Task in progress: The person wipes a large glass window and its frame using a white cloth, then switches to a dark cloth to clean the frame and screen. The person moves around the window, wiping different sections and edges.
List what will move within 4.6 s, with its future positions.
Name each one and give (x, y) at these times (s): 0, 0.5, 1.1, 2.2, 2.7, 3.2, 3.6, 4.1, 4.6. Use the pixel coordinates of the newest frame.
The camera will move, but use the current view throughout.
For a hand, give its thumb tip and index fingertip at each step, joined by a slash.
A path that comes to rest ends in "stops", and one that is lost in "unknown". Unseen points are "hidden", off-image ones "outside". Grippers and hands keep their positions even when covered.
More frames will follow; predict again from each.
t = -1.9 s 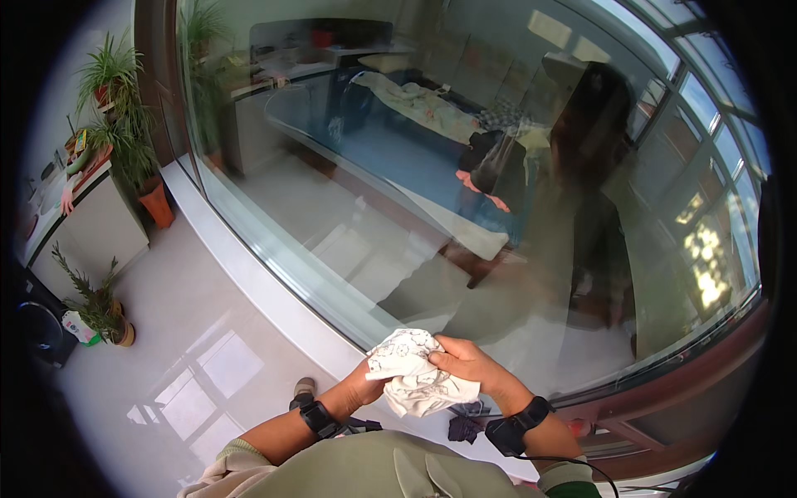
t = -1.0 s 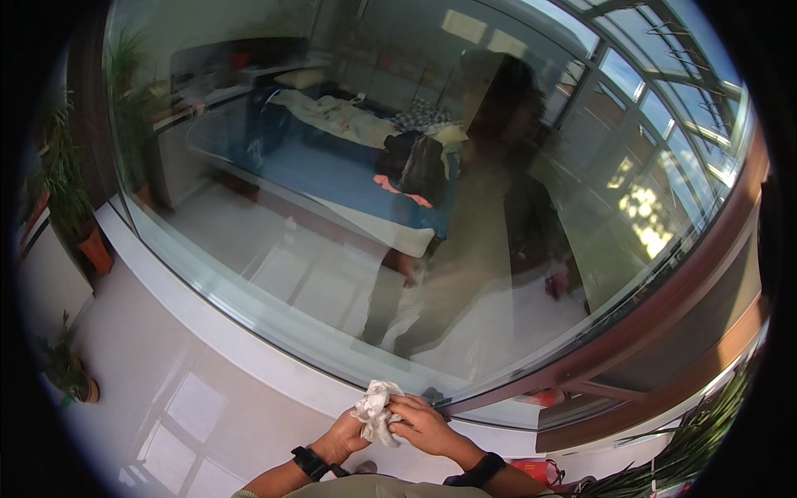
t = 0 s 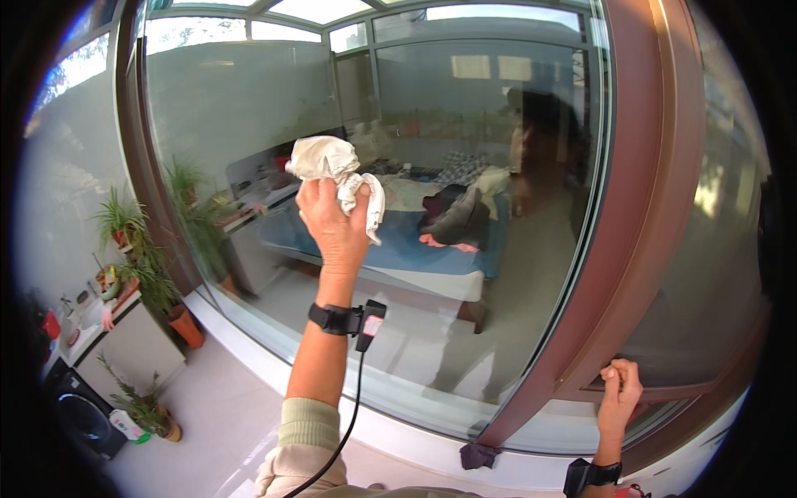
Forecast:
white cloth: (334, 172) (431, 322) (501, 347) (226, 101) (257, 25) outside outside outside outside
left hand: (356, 191)/(340, 176) (436, 336)/(438, 312) (492, 342)/(495, 321) (227, 114)/(221, 99) (237, 42)/(234, 27) outside outside outside outside
right hand: (613, 369)/(612, 366) (595, 380)/(600, 383) (597, 380)/(601, 388) unknown

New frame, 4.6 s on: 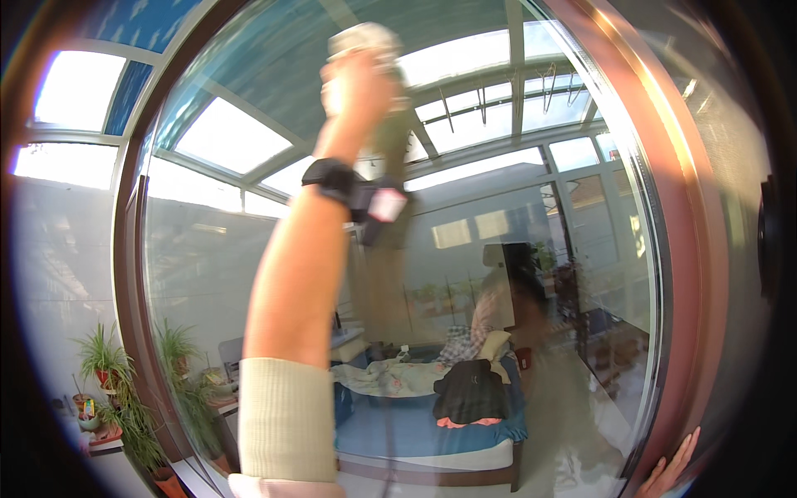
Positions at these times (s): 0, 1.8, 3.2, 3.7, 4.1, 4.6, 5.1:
white cloth: (367, 52) (380, 71) (306, 74) (356, 254) (419, 59) (305, 129) (384, 161)
left hand: (372, 79)/(376, 65) (344, 94)/(352, 71) (296, 80)/(304, 68) (306, 252)/(339, 210) (404, 109)/(410, 90) (309, 171)/(305, 144) (345, 188)/(363, 142)

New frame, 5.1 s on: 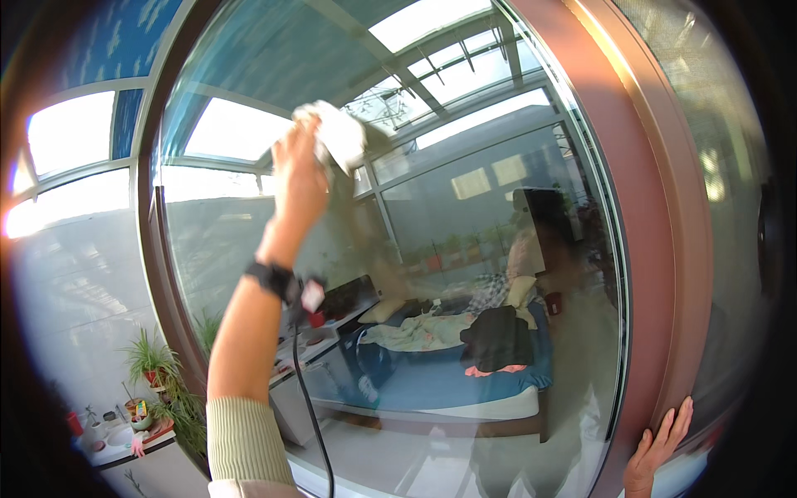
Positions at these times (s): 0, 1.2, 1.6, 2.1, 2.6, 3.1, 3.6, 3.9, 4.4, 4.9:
white cloth: (334, 134) (246, 175) (502, 107) (269, 119) (313, 44) (600, 384) outside outside outside outside
left hand: (306, 164)/(311, 124) (247, 191)/(246, 172) (452, 148)/(475, 114) (284, 123)/(281, 113) (324, 87)/(321, 59) (556, 398)/(592, 373) outside outside outside outside
right hand: (656, 432)/(676, 406) (660, 431)/(681, 404) (659, 432)/(681, 406) (655, 433)/(676, 406) (649, 435)/(668, 409) (647, 440)/(664, 412) outside outside outside outside

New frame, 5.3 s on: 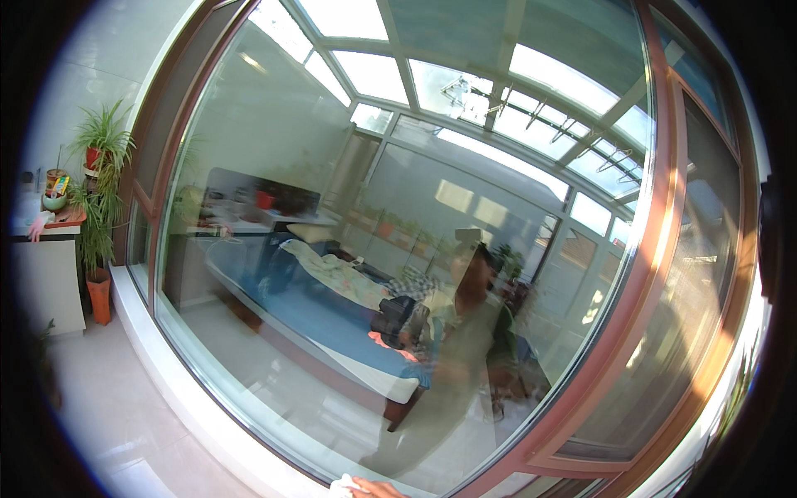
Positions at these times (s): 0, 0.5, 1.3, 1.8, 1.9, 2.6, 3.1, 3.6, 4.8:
white cloth: (344, 488) (541, 199) (505, 71) (390, 35) (453, 35) (435, 31) (392, 18) (508, 32) (589, 91)
left hand: outside (368, 403)/(378, 402) (239, 290)/(243, 290) (257, 277)/(262, 277) (256, 278)/(261, 279) (255, 278)/(257, 281) (256, 291)/(264, 295) stops
right hand: outside/(355, 491) (552, 208)/(551, 186) (503, 79)/(510, 68) (398, 49)/(395, 39) (451, 46)/(455, 37) (436, 44)/(440, 40) (388, 33)/(388, 26) (499, 42)/(520, 33) (575, 89)/(595, 92)

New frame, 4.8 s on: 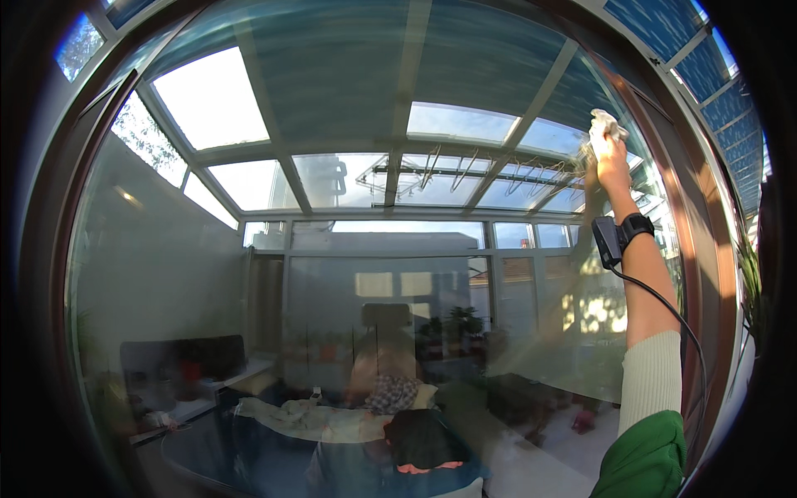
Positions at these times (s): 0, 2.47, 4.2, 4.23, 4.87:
white cloth: (603, 131) (181, 153) (121, 478) (124, 490) (116, 474)
right hand: (594, 134)/(601, 129) (181, 191)/(182, 162) (139, 488)/(130, 484) (142, 495)/(134, 490) (130, 477)/(125, 473)

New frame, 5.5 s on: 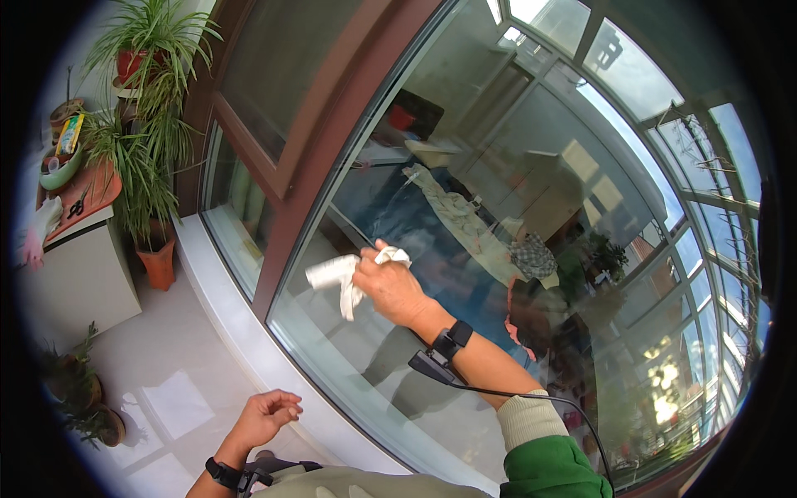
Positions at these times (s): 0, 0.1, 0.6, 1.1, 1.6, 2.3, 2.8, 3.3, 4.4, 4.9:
white cloth: (347, 274) (344, 323) (378, 330) (507, 295) (366, 193) (427, 167) (420, 113) (549, 119) (352, 236) (368, 192)
left hand: (296, 407)/(300, 399) (285, 384)/(286, 370) (381, 340)/(395, 327) (502, 316)/(526, 278) (373, 188)/(355, 167) (427, 171)/(422, 137) (418, 111)/(419, 85) (529, 108)/(549, 87) (359, 221)/(348, 209) (371, 191)/(361, 167)
right hand: (369, 288)/(361, 282) (366, 321)/(351, 313) (387, 363)/(388, 322) (555, 408)/(559, 400) (578, 426)/(580, 424) (577, 425)/(578, 423) (576, 426)/(576, 425) (574, 427)/(574, 426) (579, 424)/(577, 424) (591, 438)/(588, 444)

